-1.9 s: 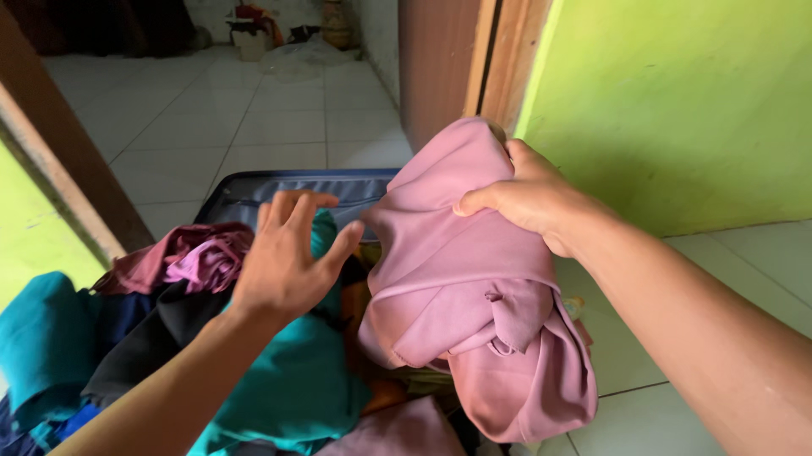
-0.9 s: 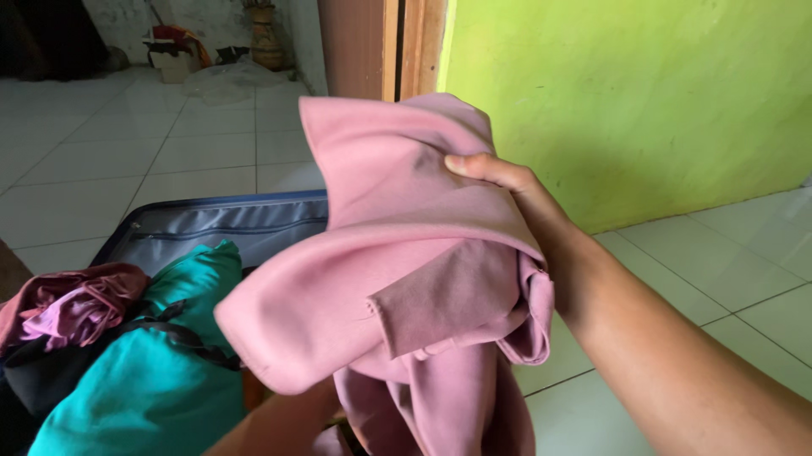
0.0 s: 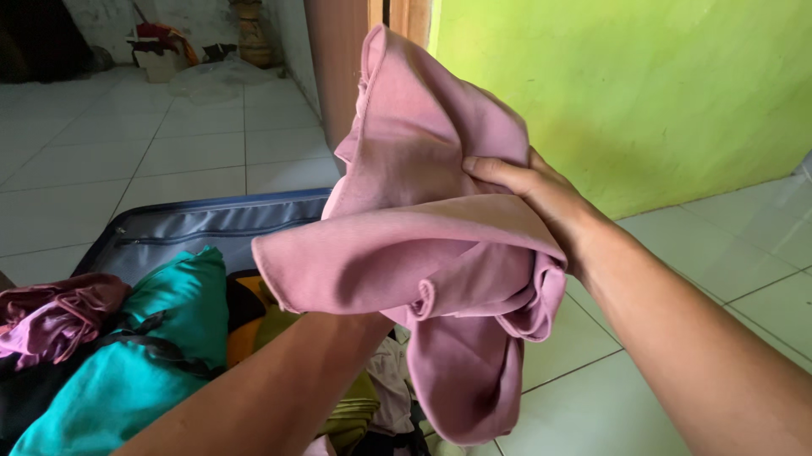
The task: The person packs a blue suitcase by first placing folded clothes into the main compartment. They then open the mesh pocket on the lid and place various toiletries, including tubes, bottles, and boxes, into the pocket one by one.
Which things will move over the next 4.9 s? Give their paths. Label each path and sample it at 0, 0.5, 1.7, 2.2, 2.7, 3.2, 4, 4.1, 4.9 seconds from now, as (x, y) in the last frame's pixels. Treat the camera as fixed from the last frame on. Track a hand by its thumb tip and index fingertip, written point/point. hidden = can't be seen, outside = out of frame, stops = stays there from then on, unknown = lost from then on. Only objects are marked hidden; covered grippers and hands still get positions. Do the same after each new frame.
dusty pink garment: (425, 234) (300, 259) (280, 359) (281, 286) stops
red and magenta clothes bundle: (57, 319) hidden (74, 285) (117, 282) stops
left hand: (432, 182)/(462, 214) (190, 173)/(191, 182) (119, 299)/(96, 253) (141, 170)/(161, 176) (296, 151)/(295, 154) (394, 167)/(385, 167) (250, 173)/(246, 172) (216, 173)/(216, 169) (103, 223)/(99, 207)
right hand: (472, 163)/(474, 152) (332, 238)/(335, 223) (146, 277)/(168, 230) (199, 175)/(209, 159) (310, 154)/(308, 149) (405, 173)/(398, 168) (270, 143)/(268, 134) (237, 143)/(237, 134) (116, 187)/(126, 169)

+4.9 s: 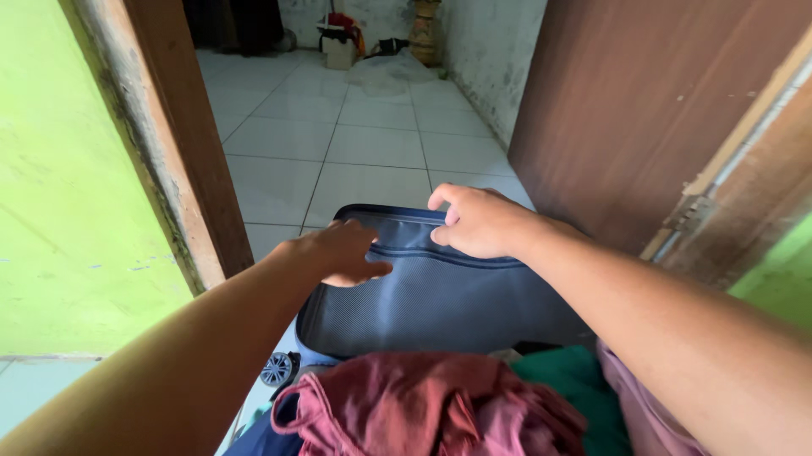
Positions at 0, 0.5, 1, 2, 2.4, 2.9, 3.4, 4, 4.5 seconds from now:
left hand: (388, 271)/(371, 240) (361, 284)/(345, 265) (356, 285)/(339, 250) (348, 272)/(330, 236) (343, 275)/(333, 243) (343, 270)/(320, 233) (342, 272)/(322, 234) (345, 274)/(330, 245) (348, 279)/(340, 257)
right hand: (435, 235)/(435, 205) (362, 271)/(375, 246) (355, 280)/(358, 260) (346, 267)/(340, 252) (347, 268)/(340, 252) (337, 256)/(334, 247) (334, 242)/(338, 246) (394, 252)/(390, 256) (436, 256)/(437, 264)

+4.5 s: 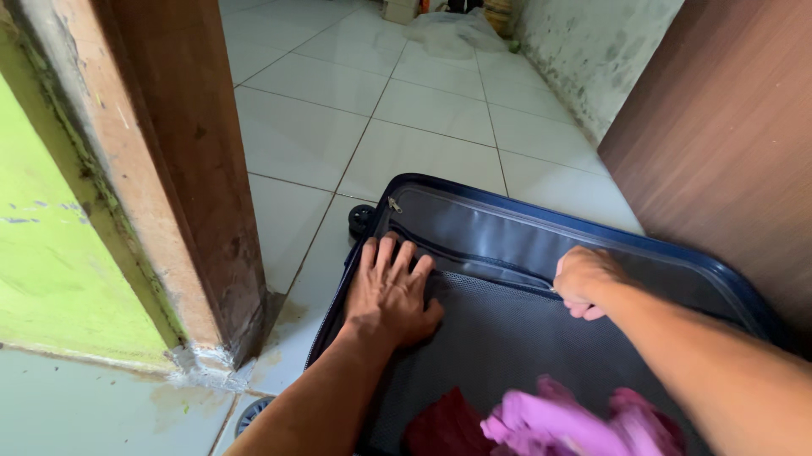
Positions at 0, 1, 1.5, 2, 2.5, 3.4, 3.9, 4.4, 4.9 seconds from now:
red and magenta clothes bundle: (552, 424) (552, 424) (552, 424) (552, 424) (552, 424) outside outside hidden hidden
blue suitcase: (520, 348) (521, 347) (537, 356) (544, 356) (564, 371) outside stops
left hand: (437, 304)/(422, 262) (440, 308)/(433, 269) (444, 314)/(438, 279) (447, 317)/(451, 286) (448, 328)/(459, 303) outside outside unknown
right hand: (570, 283)/(567, 296) (658, 298)/(653, 305) (726, 324)/(720, 336) (701, 312)/(701, 305) (523, 339)/(518, 316) outside outside/(609, 444) unknown

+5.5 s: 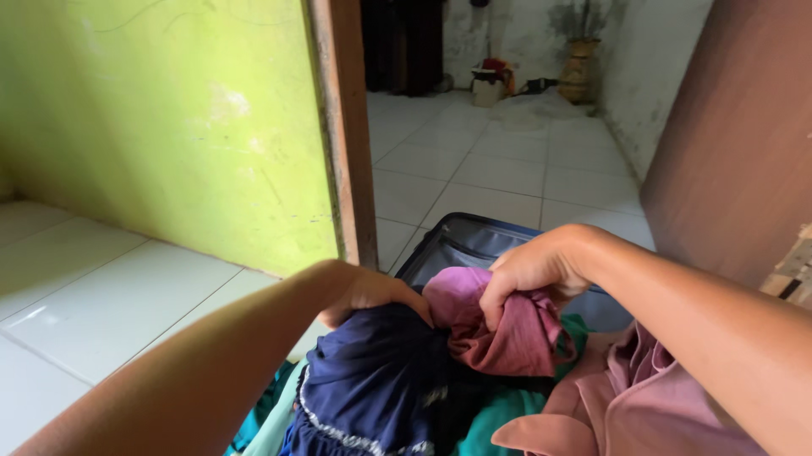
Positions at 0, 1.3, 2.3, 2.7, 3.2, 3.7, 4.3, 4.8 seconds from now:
red and magenta clothes bundle: (495, 323) (554, 376) stops
navy blue garment: (374, 380) outside stops
left hand: (430, 321)/(425, 341) (467, 252)/(451, 281) unknown
right hand: (491, 323)/(484, 324) (492, 263)/(508, 266) (627, 301)/(626, 314) unknown

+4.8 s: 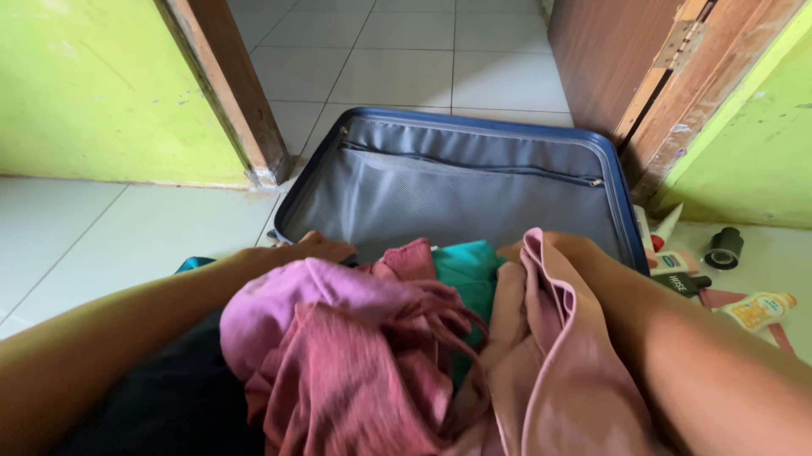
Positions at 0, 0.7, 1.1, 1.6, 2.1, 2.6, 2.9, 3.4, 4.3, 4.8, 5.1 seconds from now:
small white and red tube: hidden hidden (632, 312) (632, 312) (632, 312) (632, 312) (632, 312) (653, 315) (696, 322) (708, 210) (681, 139)

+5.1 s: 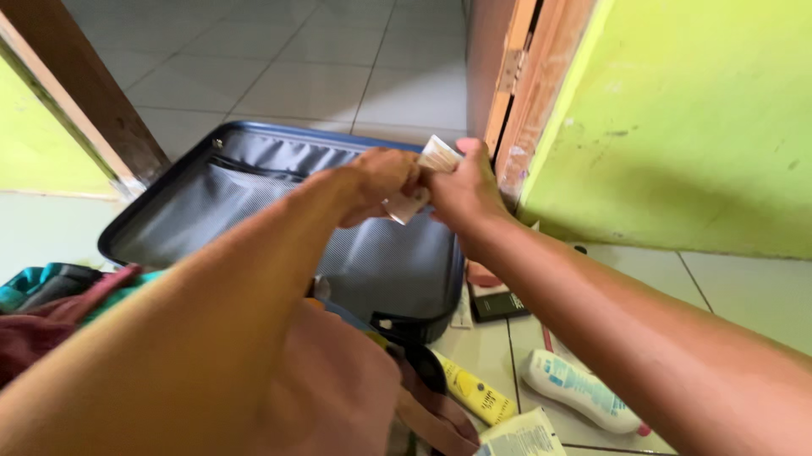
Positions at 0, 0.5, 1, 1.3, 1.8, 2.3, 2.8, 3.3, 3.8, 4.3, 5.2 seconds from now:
small white and red tube: (425, 175) (292, 78) (381, 131) (416, 152) (421, 148) (409, 167) (423, 200) (429, 262) stops
left hand: (417, 195)/(422, 196) (302, 112)/(315, 113) (372, 175)/(368, 155) (405, 189)/(394, 169) (410, 189)/(398, 190) (417, 190)/(406, 211) (421, 209)/(421, 215) (423, 225)/(418, 229) (423, 241)/(414, 235) (427, 247)/(409, 234) (439, 264)/(424, 267)
right hand: (418, 171)/(451, 145) (281, 70)/(318, 61) (371, 128)/(377, 132) (406, 155)/(411, 158) (414, 151)/(417, 149) (402, 161)/(401, 168) (416, 191)/(413, 187) (419, 195)/(420, 216) (411, 211)/(415, 230) (417, 235)/(416, 206) (426, 251)/(424, 249)

